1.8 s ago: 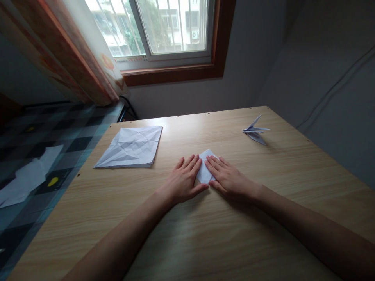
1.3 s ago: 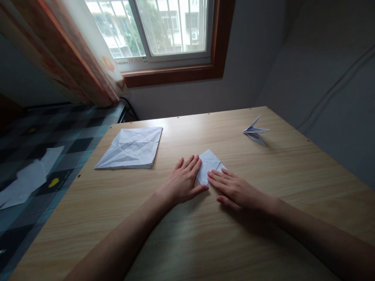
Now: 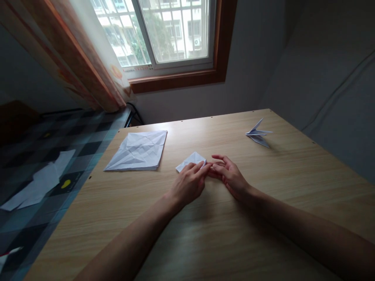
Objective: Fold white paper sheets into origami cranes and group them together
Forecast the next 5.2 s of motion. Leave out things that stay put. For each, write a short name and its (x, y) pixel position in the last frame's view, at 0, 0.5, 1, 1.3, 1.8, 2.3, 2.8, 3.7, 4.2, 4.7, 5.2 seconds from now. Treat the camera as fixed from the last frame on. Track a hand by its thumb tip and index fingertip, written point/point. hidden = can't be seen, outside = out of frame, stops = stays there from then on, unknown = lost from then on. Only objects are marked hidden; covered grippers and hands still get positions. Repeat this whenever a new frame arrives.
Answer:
partly folded white origami paper: (193, 164) (216, 163) (213, 168) (213, 177) (208, 177) (212, 177) (210, 172) (208, 169) (209, 169) stops
left hand: (203, 178)/(211, 167) (204, 177)/(212, 176) (203, 176)/(203, 156) (205, 188)/(211, 168) (204, 187)/(206, 165) (205, 196)/(203, 164) (204, 191)/(205, 175) (200, 174)/(195, 174) (201, 178)/(206, 176) (195, 179)/(203, 170) (200, 181)/(201, 178)
right hand: (214, 166)/(213, 158) (218, 165)/(221, 145) (220, 164)/(217, 157) (219, 170)/(213, 154) (208, 191)/(208, 166) (223, 202)/(219, 173) (224, 185)/(214, 170) (216, 177)/(219, 178) (219, 187)/(208, 183) (234, 191)/(229, 196) (232, 175)/(222, 169)

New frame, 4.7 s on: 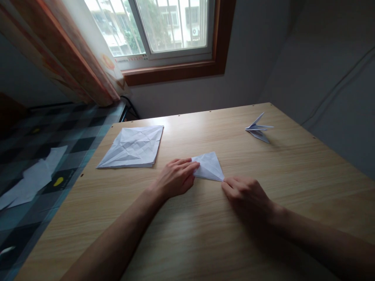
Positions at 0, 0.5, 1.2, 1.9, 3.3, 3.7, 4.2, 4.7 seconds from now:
left hand: (193, 177)/(200, 166) (197, 179)/(198, 175) (200, 182)/(202, 178) (199, 176)/(202, 164) (207, 190)/(209, 172) (208, 191)/(209, 174) (210, 197)/(211, 170) (210, 197)/(212, 171)
right hand: (232, 188)/(228, 194) (231, 172)/(220, 165) (225, 169)/(219, 164) (220, 176)/(215, 174) (213, 167)/(206, 161) (219, 173)/(213, 173) (215, 199)/(204, 195) (227, 174)/(216, 170)

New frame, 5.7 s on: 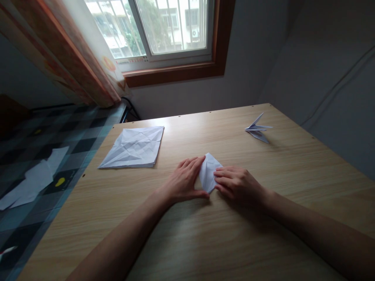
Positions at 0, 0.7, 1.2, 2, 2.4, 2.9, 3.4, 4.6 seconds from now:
partly folded white origami paper: (209, 173) (210, 169) (211, 168) (210, 162) (210, 162) (209, 162) stops
left hand: (210, 199)/(207, 157) (209, 193)/(206, 161) (202, 177)/(204, 175) (199, 172)/(196, 177) (202, 173)/(198, 177) (201, 174)/(208, 175) (205, 181)/(203, 171) (201, 171)/(202, 148)
right hand: (217, 186)/(214, 184) (218, 194)/(216, 168) (220, 189)/(216, 165) (222, 197)/(220, 195) (207, 188)/(204, 172) (206, 189)/(202, 173) (211, 187)/(204, 176) (217, 175)/(217, 175)

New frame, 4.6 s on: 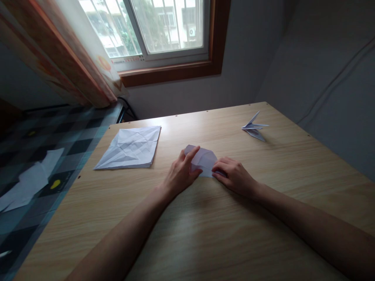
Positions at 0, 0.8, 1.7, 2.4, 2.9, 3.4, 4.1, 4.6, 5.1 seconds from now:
partly folded white origami paper: (203, 162) (203, 160) (203, 160) (209, 159) (211, 164) (211, 162) (213, 166) stops
left hand: (198, 170)/(198, 147) (197, 169)/(195, 144) (191, 166)/(192, 160) (208, 190)/(207, 177) (201, 183)/(202, 180) (199, 188)/(204, 179) (203, 188)/(208, 176) (202, 187)/(211, 178) (202, 187)/(211, 178)
right hand: (214, 174)/(213, 175) (210, 196)/(202, 179) (207, 206)/(205, 182) (213, 190)/(210, 188) (218, 179)/(218, 184) (208, 178)/(213, 179) (214, 168)/(217, 145) (212, 184)/(207, 165) (217, 167)/(215, 147)

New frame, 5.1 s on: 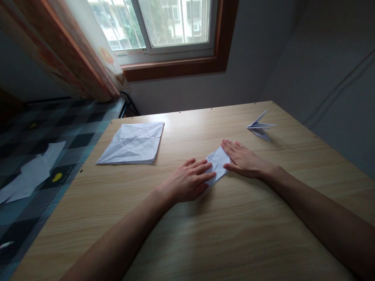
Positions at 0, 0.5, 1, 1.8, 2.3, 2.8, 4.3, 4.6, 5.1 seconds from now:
partly folded white origami paper: (217, 164) (215, 159) (214, 158) (212, 165) (212, 165) (213, 161) (214, 174) (214, 176) (212, 179)
left hand: (206, 185)/(216, 176) (208, 184)/(214, 172) (210, 184)/(212, 169) (213, 188)/(211, 165) (212, 186)/(207, 160) (212, 187)/(207, 160) (208, 180)/(207, 173) (207, 177)/(206, 174) (203, 169)/(204, 169)
right hand: (222, 166)/(220, 145) (227, 154)/(229, 143) (224, 157)/(221, 152) (214, 175)/(213, 159) (213, 190)/(208, 166) (213, 210)/(204, 174) (224, 171)/(216, 168) (226, 171)/(219, 171) (222, 167)/(222, 171)

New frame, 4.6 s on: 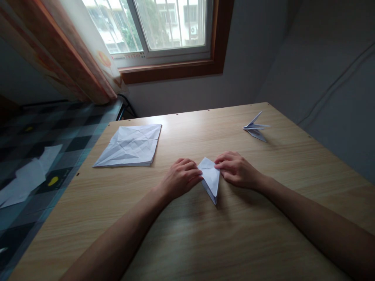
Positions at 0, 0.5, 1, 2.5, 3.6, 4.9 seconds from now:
partly folded white origami paper: (210, 177) (209, 180) (208, 175) (207, 165) (205, 172) (205, 171)
left hand: (203, 178)/(202, 176) (199, 171)/(201, 170) (198, 170)/(203, 167) (200, 172)/(197, 152) (194, 171)/(197, 173) (194, 167)/(194, 169)
right hand: (222, 172)/(215, 172) (218, 168)/(218, 172) (216, 166)/(208, 160) (218, 163)/(220, 164) (218, 171)/(212, 174) (216, 164)/(213, 166)

